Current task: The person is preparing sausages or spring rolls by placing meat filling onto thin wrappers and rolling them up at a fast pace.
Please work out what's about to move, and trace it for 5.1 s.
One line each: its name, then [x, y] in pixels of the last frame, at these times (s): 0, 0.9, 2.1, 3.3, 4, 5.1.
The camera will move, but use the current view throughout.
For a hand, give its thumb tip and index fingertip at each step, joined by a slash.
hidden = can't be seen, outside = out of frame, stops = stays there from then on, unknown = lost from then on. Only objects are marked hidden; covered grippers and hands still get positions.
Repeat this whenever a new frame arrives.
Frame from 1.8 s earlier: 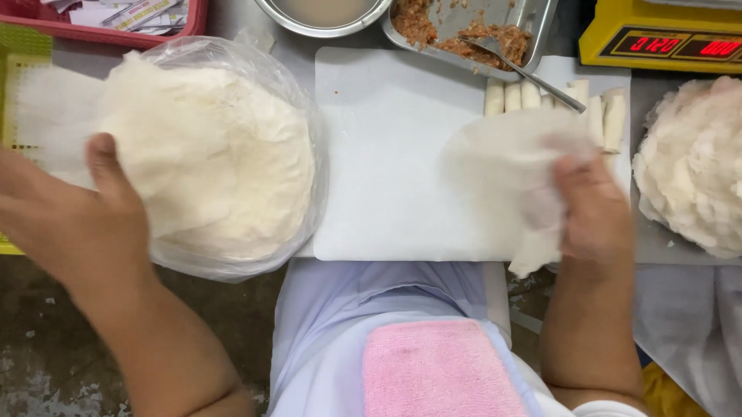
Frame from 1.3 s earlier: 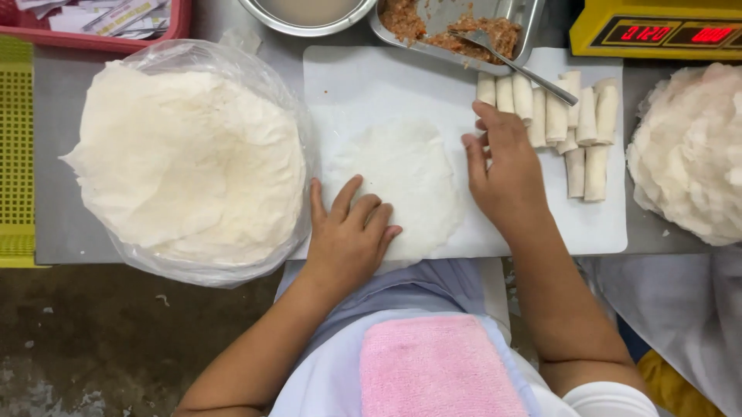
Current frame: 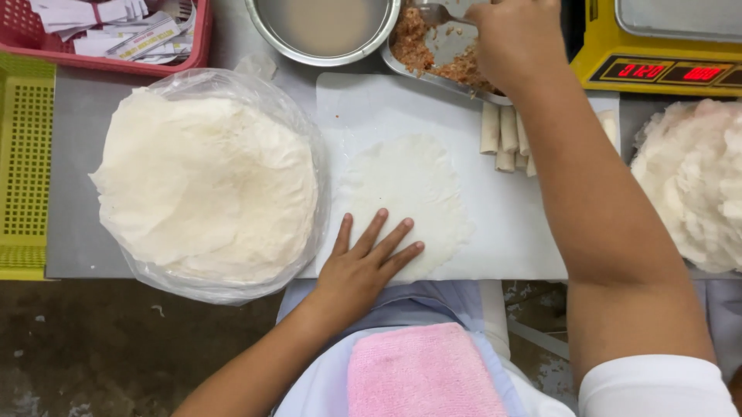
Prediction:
metal fork: [450, 16] [477, 145] [446, 193] [542, 95] stops
thin spring roll wrapper: [405, 204] [403, 216] [403, 206] [398, 187] stops
portion of meat filling: [413, 23] [427, 141] [405, 246] hidden hidden hidden
left hand: [381, 261]/[422, 244] [391, 275]/[391, 275] [386, 265]/[396, 280] [372, 231]/[374, 225] [373, 221]/[362, 218] [395, 220]/[407, 208]
right hand: [506, 34]/[473, 12] [508, 154]/[495, 143] [494, 214]/[472, 196] [435, 225]/[430, 222] [401, 231]/[384, 208] [410, 236]/[411, 222]

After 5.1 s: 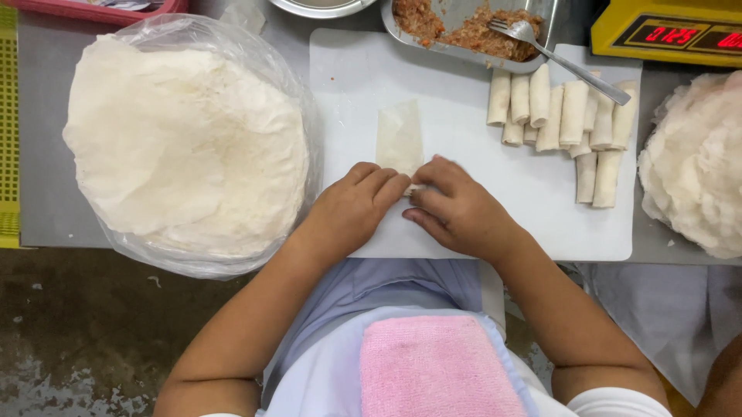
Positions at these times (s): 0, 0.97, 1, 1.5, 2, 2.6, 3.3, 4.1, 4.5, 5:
thin spring roll wrapper: [401, 156] [404, 129] [403, 132] [402, 195] [405, 203] [405, 212] [405, 213] [409, 206] [407, 202] [408, 195]
left hand: [392, 194]/[405, 181] [400, 156]/[398, 141] [399, 157]/[397, 143] [391, 220]/[400, 207] [390, 225]/[399, 220] [399, 231]/[404, 224] [401, 234]/[402, 225] [399, 210]/[390, 203] [397, 187]/[388, 189] [398, 190]/[393, 190]
right hand: [408, 211]/[409, 196] [413, 123]/[422, 120] [415, 123]/[423, 122] [415, 84]/[404, 80] [448, 25]/[390, 14] [447, 180]/[365, 175] [471, 205]/[422, 184] [413, 218]/[414, 205] [419, 198]/[420, 203] [417, 186]/[421, 189]

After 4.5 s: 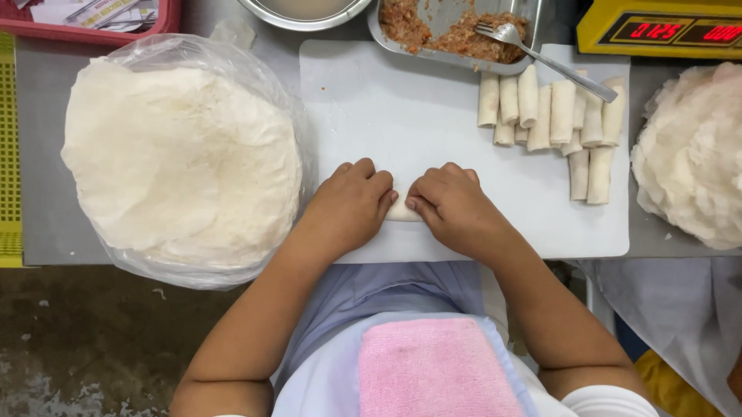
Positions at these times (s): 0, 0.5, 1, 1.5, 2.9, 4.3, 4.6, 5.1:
metal fork: [546, 60] [546, 60] [546, 60] [546, 60] [546, 60] [533, 44] [538, 31] [534, 10]
thin spring roll wrapper: [400, 206] [400, 199] [399, 197] [569, 183] stops
thin spring roll wrapper: [151, 148] [151, 148] [151, 148] [151, 148] [447, 232] [421, 170] [417, 171] [419, 179]
left hand: [390, 192]/[381, 194] [390, 194]/[386, 195] [393, 203]/[390, 189] [163, 176]/[109, 155] [414, 278]/[407, 185] [445, 174]/[450, 138] [459, 169]/[447, 110] [429, 123]/[406, 77]
right hand: [412, 202]/[413, 206] [409, 190]/[414, 192] [401, 212]/[402, 186] [553, 193]/[580, 193] [488, 236]/[483, 224] [548, 93]/[538, 66] [586, 74]/[556, 41] [590, 28]/[561, 33]

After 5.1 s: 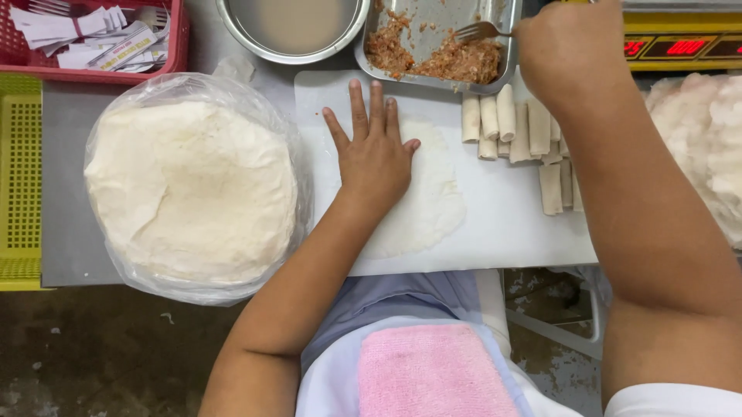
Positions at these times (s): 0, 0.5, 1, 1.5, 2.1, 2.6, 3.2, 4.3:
metal fork: [508, 34] [487, 57] [464, 184] [472, 223] [503, 56] [513, 70] stops
thin spring roll wrapper: [408, 191] [408, 183] [408, 183] [405, 181] [407, 168] [403, 170] [405, 173] [413, 186]
portion of meat filling: hidden [455, 62] [412, 187] [399, 217] hidden hidden hidden hidden
left hand: [417, 139]/[393, 98] [406, 94]/[415, 84] [394, 224]/[392, 215] [382, 245]/[386, 255] [374, 200]/[381, 195] [374, 193]/[382, 186] [397, 221]/[397, 205] [390, 221]/[382, 209]
right hand: [560, 47]/[534, 53] [549, 53]/[495, 56] [503, 182]/[484, 179] [519, 230]/[484, 216] [533, 82]/[530, 71] [418, 213]/[414, 193] [411, 219]/[413, 205] [420, 238]/[406, 209]

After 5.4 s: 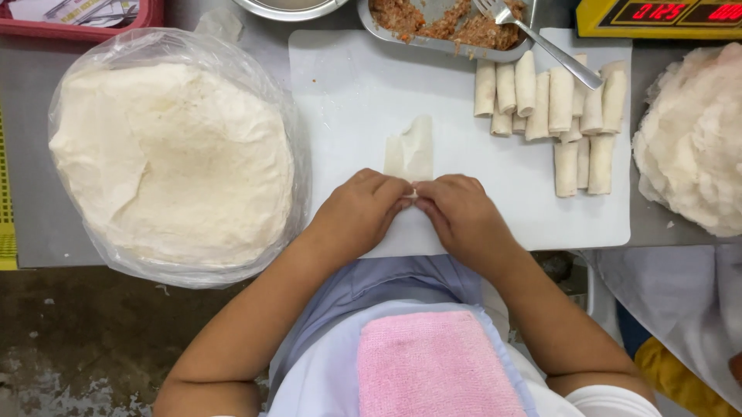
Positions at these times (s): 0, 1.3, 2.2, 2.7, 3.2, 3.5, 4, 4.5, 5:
thin spring roll wrapper: [410, 162] [404, 207] [406, 213] [398, 206] [400, 200] [402, 205] [400, 203] [406, 203] [409, 192]
left hand: [407, 202]/[406, 193] [394, 230]/[399, 219] [386, 230]/[398, 226] [392, 232]/[398, 221] [392, 231]/[393, 230] [392, 232]/[393, 230] [398, 233]/[396, 223] [402, 236]/[396, 218] [398, 206]/[382, 205]
right hand: [420, 203]/[414, 193] [381, 93]/[332, 47] [434, 165]/[371, 146] [435, 111]/[362, 85] unknown

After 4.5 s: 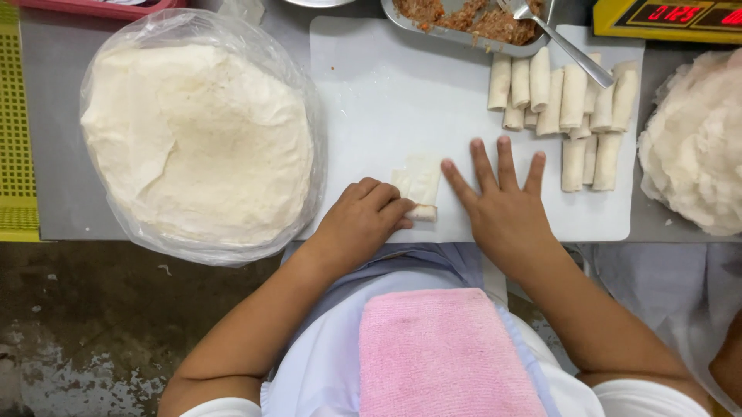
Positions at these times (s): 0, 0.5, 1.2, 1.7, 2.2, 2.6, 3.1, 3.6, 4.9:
thin spring roll wrapper: [417, 190] [422, 179] [422, 175] [428, 172] [427, 149] [434, 141] [464, 239] [599, 161] [585, 175]
thin spring roll wrapper: hidden hidden hidden hidden hidden hidden hidden [197, 145] [121, 123]
left hand: [413, 221]/[408, 204] [410, 192]/[394, 190] [408, 177]/[402, 177] [416, 165]/[413, 160] [413, 113]/[404, 120] [414, 141]/[417, 129] [420, 242]/[430, 225] [166, 156]/[95, 117] [120, 157]/[120, 182]
right hand: [475, 199]/[446, 167] [424, 199]/[420, 195] [428, 185]/[430, 183] [433, 155]/[439, 161] [452, 107]/[453, 112] [438, 136]/[436, 134] [474, 244]/[477, 229] [543, 184]/[555, 177] [375, 211]/[370, 205]

